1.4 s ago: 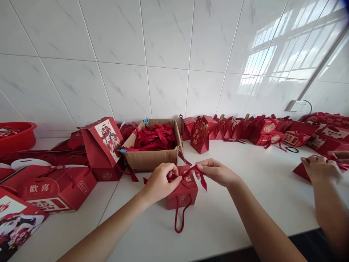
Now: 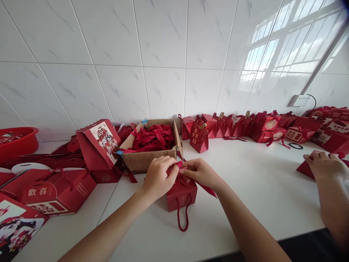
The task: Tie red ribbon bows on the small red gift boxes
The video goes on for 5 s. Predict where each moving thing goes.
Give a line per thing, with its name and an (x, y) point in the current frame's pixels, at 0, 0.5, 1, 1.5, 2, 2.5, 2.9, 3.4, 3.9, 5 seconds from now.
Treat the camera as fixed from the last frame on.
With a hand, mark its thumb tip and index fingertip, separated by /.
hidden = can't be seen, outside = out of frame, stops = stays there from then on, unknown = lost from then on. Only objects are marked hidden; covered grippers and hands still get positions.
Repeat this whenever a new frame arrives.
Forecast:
red satin ribbon: (180, 166) (180, 170) (177, 170) (175, 163) (180, 166) (178, 168) (177, 169) (174, 172) stops
left hand: (177, 165)/(175, 171) (170, 173)/(164, 180) (167, 175)/(159, 183) (180, 150)/(183, 161) (176, 164)/(175, 162) (176, 173)/(175, 174) (178, 176)/(171, 176) (176, 175)/(171, 176) (177, 176)/(171, 176) (173, 173)/(172, 173)
right hand: (179, 171)/(179, 174) (181, 172)/(179, 177) (179, 172)/(179, 179) (181, 179)/(182, 185) (178, 173)/(187, 181) (179, 172)/(184, 168) (179, 170)/(185, 171) (178, 176)/(173, 173) (180, 177)/(174, 171) (179, 175)/(176, 176)

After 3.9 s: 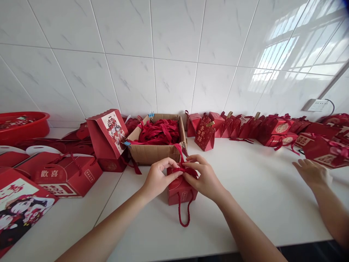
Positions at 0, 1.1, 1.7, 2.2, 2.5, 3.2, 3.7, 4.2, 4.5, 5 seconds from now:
small red gift box with cord handle: (182, 188) (182, 188) (180, 188) (179, 189) stops
red satin ribbon: (182, 167) (180, 167) (181, 167) (181, 165) (181, 168) (185, 175) (182, 173) (181, 176) (181, 174) (183, 176)
left hand: (182, 171)/(177, 171) (178, 168)/(177, 168) (179, 166)/(179, 165) (178, 172)/(180, 171) (176, 169)/(177, 170) (174, 173)/(179, 173) (175, 174)/(182, 161) (174, 174)/(182, 157) (176, 173)/(182, 151) (172, 172)/(179, 152)
right hand: (186, 173)/(180, 166) (184, 171)/(181, 171) (180, 171)/(180, 177) (181, 171)/(179, 176) (188, 171)/(185, 169) (209, 173)/(206, 164) (186, 177)/(190, 172) (194, 184)/(200, 183) (183, 169)/(182, 166) (189, 171)/(177, 179)

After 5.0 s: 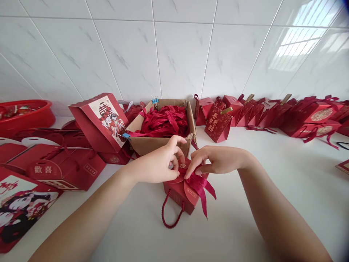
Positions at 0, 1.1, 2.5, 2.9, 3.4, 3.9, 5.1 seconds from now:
red satin ribbon: (193, 178) (194, 178) (195, 174) (197, 174) (196, 170) (200, 168) (189, 173)
left hand: (179, 172)/(188, 146) (183, 170)/(182, 175) (193, 171)/(178, 175) (198, 167)/(178, 172) (197, 175)/(175, 172) (198, 163)/(185, 163) (192, 176)/(176, 167)
right hand: (200, 171)/(185, 181) (201, 170)/(183, 181) (198, 169)/(197, 167) (199, 166)/(198, 165) (201, 159)/(197, 157) (201, 156)/(197, 154) (202, 170)/(196, 168)

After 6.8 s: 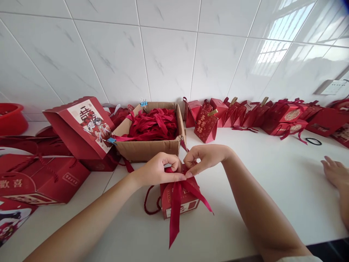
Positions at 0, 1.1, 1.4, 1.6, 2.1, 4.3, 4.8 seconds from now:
small red gift box with cord handle: (179, 195) (184, 198) (183, 198) (182, 199) (183, 197) (251, 139) (251, 136)
red satin ribbon: (182, 180) (183, 183) (183, 185) (181, 186) (180, 181) (248, 126) (234, 120)
left hand: (186, 178)/(168, 171) (179, 185)/(174, 183) (177, 185)/(173, 186) (177, 181)/(175, 183) (176, 177)/(178, 182) unknown
right hand: (189, 180)/(200, 172) (189, 175)/(189, 171) (184, 185)/(186, 187) (179, 186)/(184, 188) (183, 184)/(188, 186) (243, 121)/(258, 112) (256, 105)/(270, 86)

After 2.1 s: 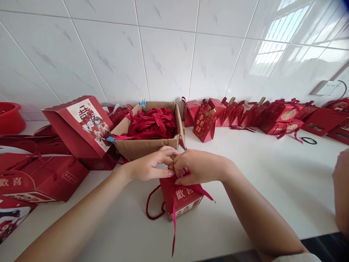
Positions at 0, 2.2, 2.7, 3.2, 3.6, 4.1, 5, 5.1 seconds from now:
small red gift box with cord handle: (181, 195) (247, 137) stops
red satin ribbon: (178, 179) (244, 125) (229, 118) stops
red gift box with wedding couple picture: (80, 127) (80, 127) (78, 122) (120, 133) (175, 147) (175, 203) (156, 204) (156, 203)
right hand: (180, 182)/(185, 184) (239, 120)/(254, 112) (250, 105)/(264, 87) (191, 142)/(193, 103) (186, 132)/(194, 106) (181, 190)/(186, 195) (156, 200)/(155, 203) (153, 199)/(149, 206)

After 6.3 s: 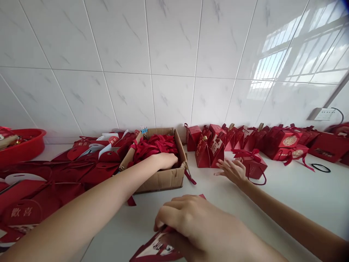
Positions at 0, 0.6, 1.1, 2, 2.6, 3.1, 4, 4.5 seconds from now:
red gift box with wedding couple picture: (164, 244) (180, 249) (202, 207) (183, 193) (181, 199) (185, 197) (190, 200) (179, 199)
dark red heart-shaped clip: hidden hidden (169, 141) (193, 164) (191, 166) (193, 157) stops
left hand: (177, 170)/(173, 168) (177, 147)/(177, 147) (169, 143)/(167, 140) (177, 164)/(188, 161) (178, 167)/(190, 169) (183, 163)/(189, 168) (186, 167)/(186, 162) (186, 158)/(191, 158)
right hand: (167, 242)/(159, 242) (280, 158)/(251, 162) (204, 188)/(201, 188) (194, 191)/(189, 191) (191, 194)/(186, 194) (190, 189)/(186, 190) (192, 185)/(190, 185) (188, 186)/(189, 188)

